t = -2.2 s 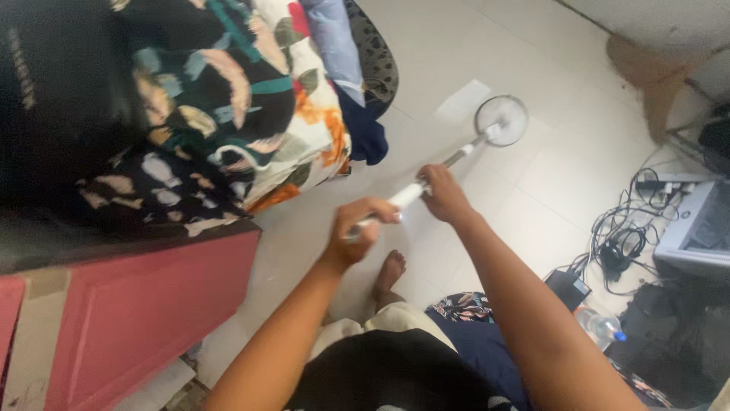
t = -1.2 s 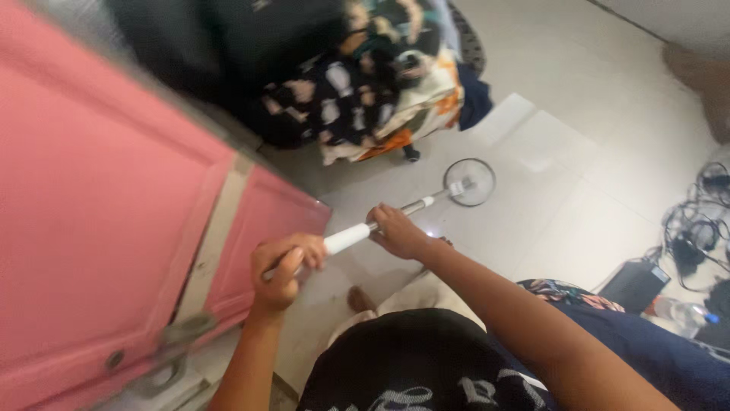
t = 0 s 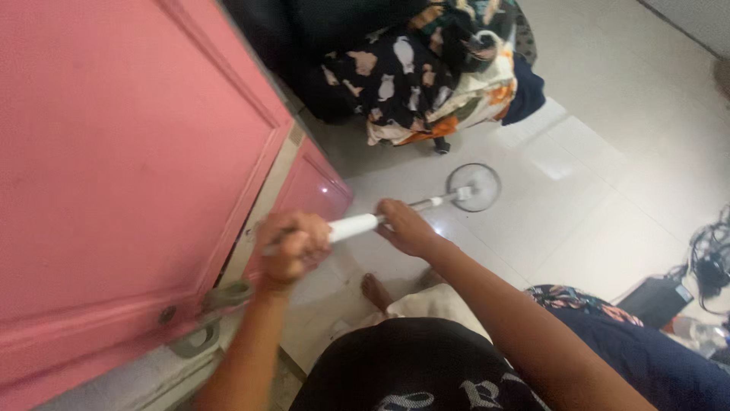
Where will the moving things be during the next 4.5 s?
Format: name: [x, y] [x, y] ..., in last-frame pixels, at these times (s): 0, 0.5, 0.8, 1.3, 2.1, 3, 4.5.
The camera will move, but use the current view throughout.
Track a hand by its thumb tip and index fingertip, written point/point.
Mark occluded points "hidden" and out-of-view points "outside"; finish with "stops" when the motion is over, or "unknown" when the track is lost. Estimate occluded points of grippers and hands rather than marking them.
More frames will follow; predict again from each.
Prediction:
white spin mop with round head: [413, 208] [452, 206] [505, 197] [569, 194] [643, 201] [594, 214] [580, 277]
left hand: [305, 234]/[305, 247] [334, 210]/[352, 221] [409, 189]/[407, 196] [489, 158]/[490, 171] [585, 179]/[586, 187] [542, 174]/[538, 181] [569, 255]/[542, 260]
right hand: [377, 229]/[381, 215] [401, 224]/[406, 213] [446, 214]/[454, 199] [490, 208]/[498, 201] [569, 213]/[575, 203] [533, 226]/[550, 217] [508, 260]/[522, 253]

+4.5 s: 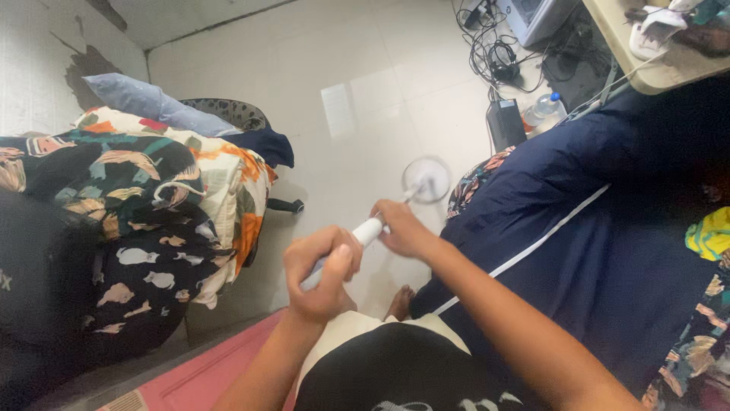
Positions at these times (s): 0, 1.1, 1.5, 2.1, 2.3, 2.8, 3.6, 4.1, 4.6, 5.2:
white spin mop with round head: [399, 205] [416, 195] [412, 197] [421, 190] [411, 197] [436, 174] [448, 161] [434, 187] [392, 181] [380, 132]
left hand: [344, 252]/[342, 271] [382, 252]/[381, 257] [368, 260]/[369, 269] [377, 262]/[378, 269] [367, 259]/[367, 267] [426, 233]/[431, 232] [447, 213]/[451, 208] [458, 245]/[449, 244] [387, 217]/[382, 228] [360, 185]/[355, 186]
right hand: [378, 231]/[376, 218] [404, 222]/[400, 206] [397, 226]/[395, 211] [400, 221]/[398, 206] [393, 228]/[393, 215] [425, 207]/[415, 190] [435, 204]/[434, 174] [427, 213]/[424, 190] [387, 208]/[382, 188] [386, 175]/[380, 153]

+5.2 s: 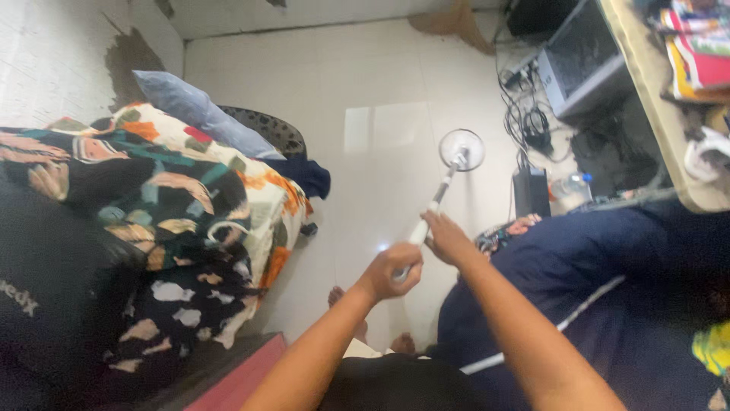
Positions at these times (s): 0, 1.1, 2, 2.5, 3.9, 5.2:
white spin mop with round head: [435, 205] [456, 133] [438, 119] [433, 156] [558, 143] [626, 158]
left hand: [417, 268]/[412, 267] [477, 139]/[474, 140] [460, 118]/[461, 121] [410, 160]/[411, 162] [673, 110]/[677, 98] [650, 109]/[645, 106]
right hand: [424, 240]/[422, 216] [458, 151]/[450, 129] [439, 133]/[437, 120] [412, 167]/[417, 156] [662, 98]/[676, 85] outside

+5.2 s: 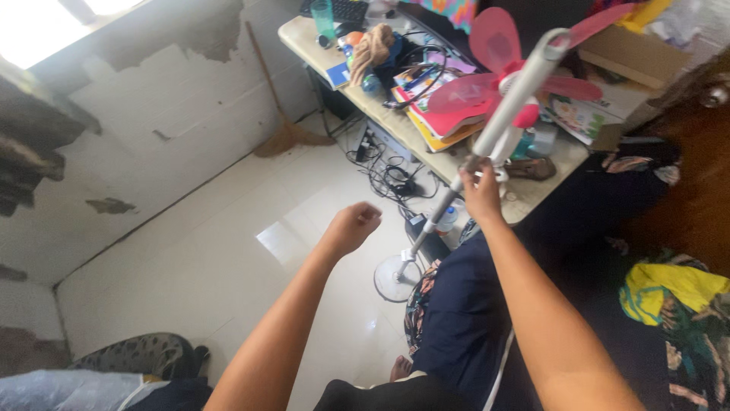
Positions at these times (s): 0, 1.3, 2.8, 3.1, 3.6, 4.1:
white spin mop with round head: [453, 192] [465, 177] [448, 157] [448, 157] [448, 157] hidden
left hand: [378, 220]/[378, 214] [391, 230]/[391, 226] [306, 254]/[308, 249] [218, 306]/[221, 300] outside outside
right hand: [461, 170]/[470, 157] [484, 150]/[495, 139] [383, 185]/[380, 176] [308, 242]/[305, 238] outside outside

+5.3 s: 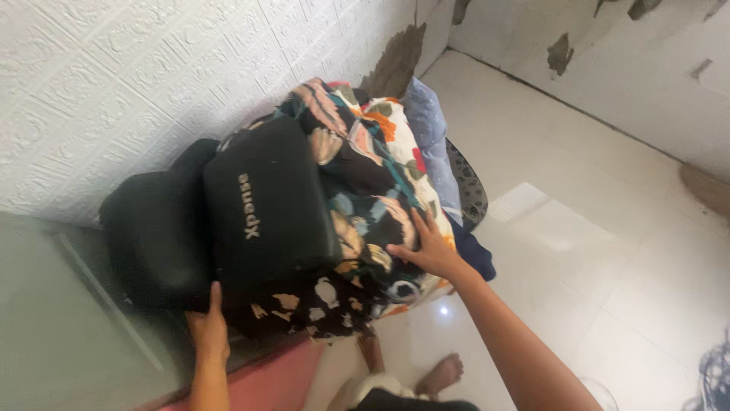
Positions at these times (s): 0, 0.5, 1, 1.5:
black office chair piled with bedding: [314, 211] [339, 213] [358, 204] [373, 207]
left hand: [217, 285]/[187, 293] [232, 283]/[202, 270] [232, 263]/[214, 252] [242, 256]/[226, 244]
right hand: [391, 253]/[416, 210] [403, 257]/[430, 221] [413, 264]/[446, 232] [418, 270]/[454, 239]

